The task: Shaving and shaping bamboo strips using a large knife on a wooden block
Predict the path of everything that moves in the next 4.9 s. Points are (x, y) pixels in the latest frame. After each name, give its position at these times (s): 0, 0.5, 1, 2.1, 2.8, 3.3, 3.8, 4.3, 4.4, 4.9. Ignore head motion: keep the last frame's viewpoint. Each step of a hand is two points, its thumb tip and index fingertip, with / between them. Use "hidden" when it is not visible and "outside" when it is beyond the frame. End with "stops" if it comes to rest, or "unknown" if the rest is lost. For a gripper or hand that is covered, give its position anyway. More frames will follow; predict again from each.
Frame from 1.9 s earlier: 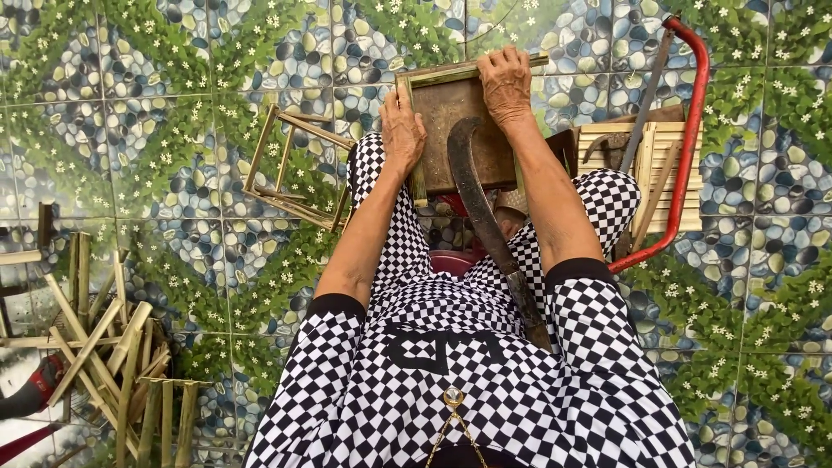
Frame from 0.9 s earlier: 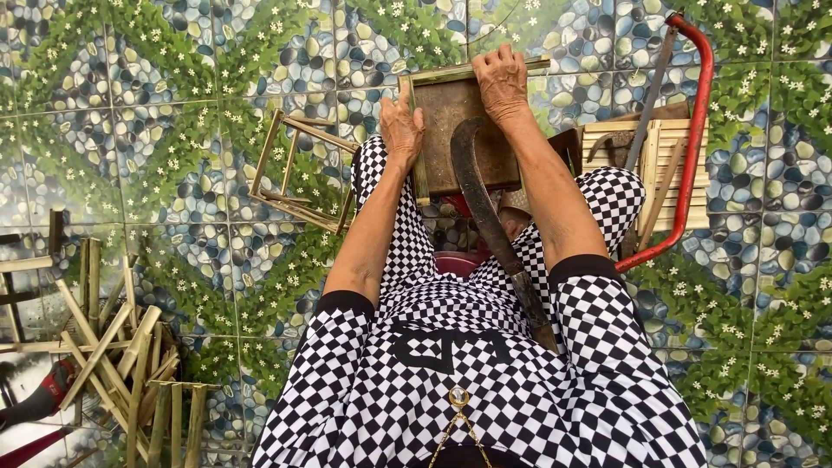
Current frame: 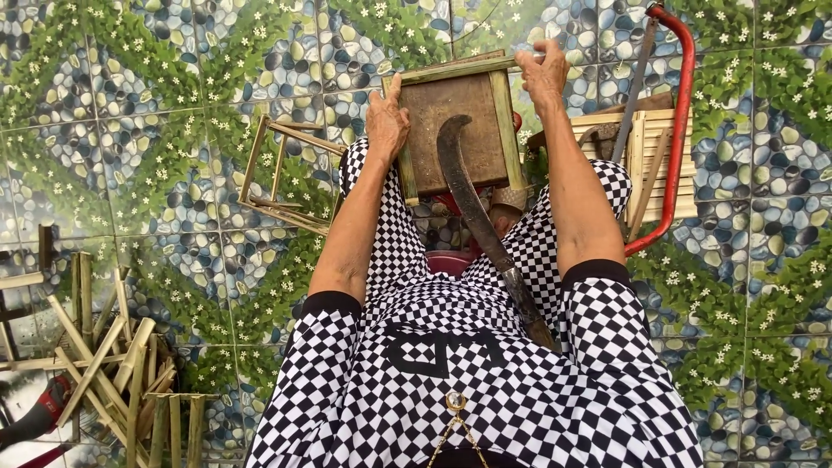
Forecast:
left hand: (398, 105)/(395, 69) (397, 84)/(394, 98) (397, 78)/(397, 98) (401, 119)/(389, 114) (403, 118)/(391, 116) (404, 117)/(392, 115) (404, 118)/(390, 108) (400, 137)/(393, 110) (401, 138)/(397, 109) (405, 139)/(405, 116)
right hand: (520, 53)/(533, 43) (520, 53)/(519, 46) (518, 55)/(517, 41) (504, 98)/(512, 86) (493, 97)/(508, 92) (506, 108)/(516, 90) (485, 231)/(496, 208) (474, 237)/(491, 207) (474, 238)/(490, 208) (474, 244)/(491, 208)

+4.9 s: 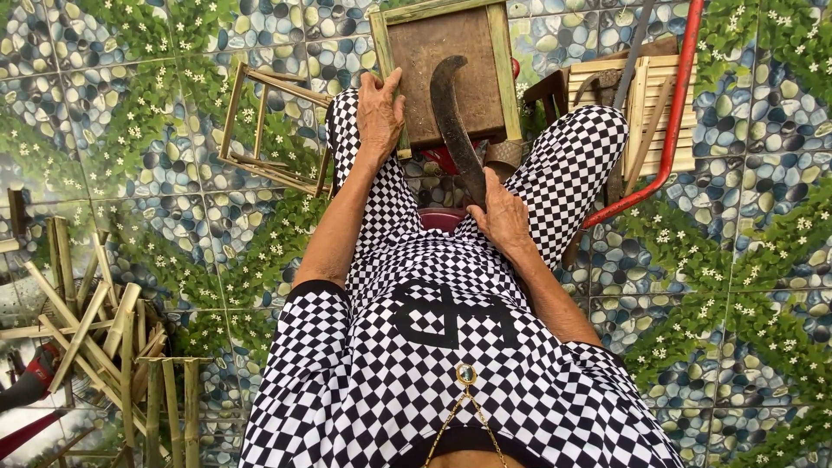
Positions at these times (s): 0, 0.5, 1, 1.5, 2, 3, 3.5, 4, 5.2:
left hand: (396, 96)/(396, 70) (397, 93)/(398, 70) (403, 92)/(399, 70) (402, 94)/(398, 69) (401, 94)/(399, 69) (399, 93)/(400, 72) (399, 101)/(389, 71) (401, 131)/(398, 109) (468, 178)/(472, 179)
right hand: (469, 207)/(487, 169) (468, 208)/(486, 169) (463, 204)/(484, 169) (468, 207)/(484, 168) (464, 205)/(478, 165) (462, 205)/(475, 166) (461, 204)/(475, 165) (474, 222)/(486, 176) (477, 229)/(490, 185)

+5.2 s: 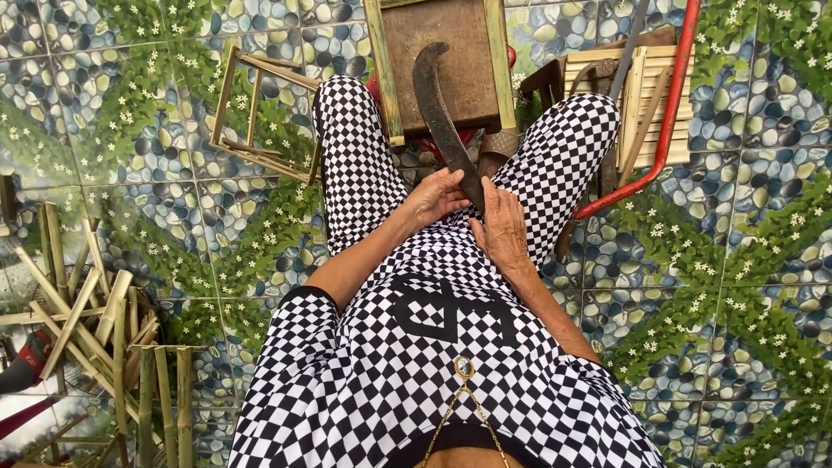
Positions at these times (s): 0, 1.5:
large curved knife: (465, 172) (568, 129)
right hand: (472, 222)/(486, 178) (563, 185)/(582, 169)

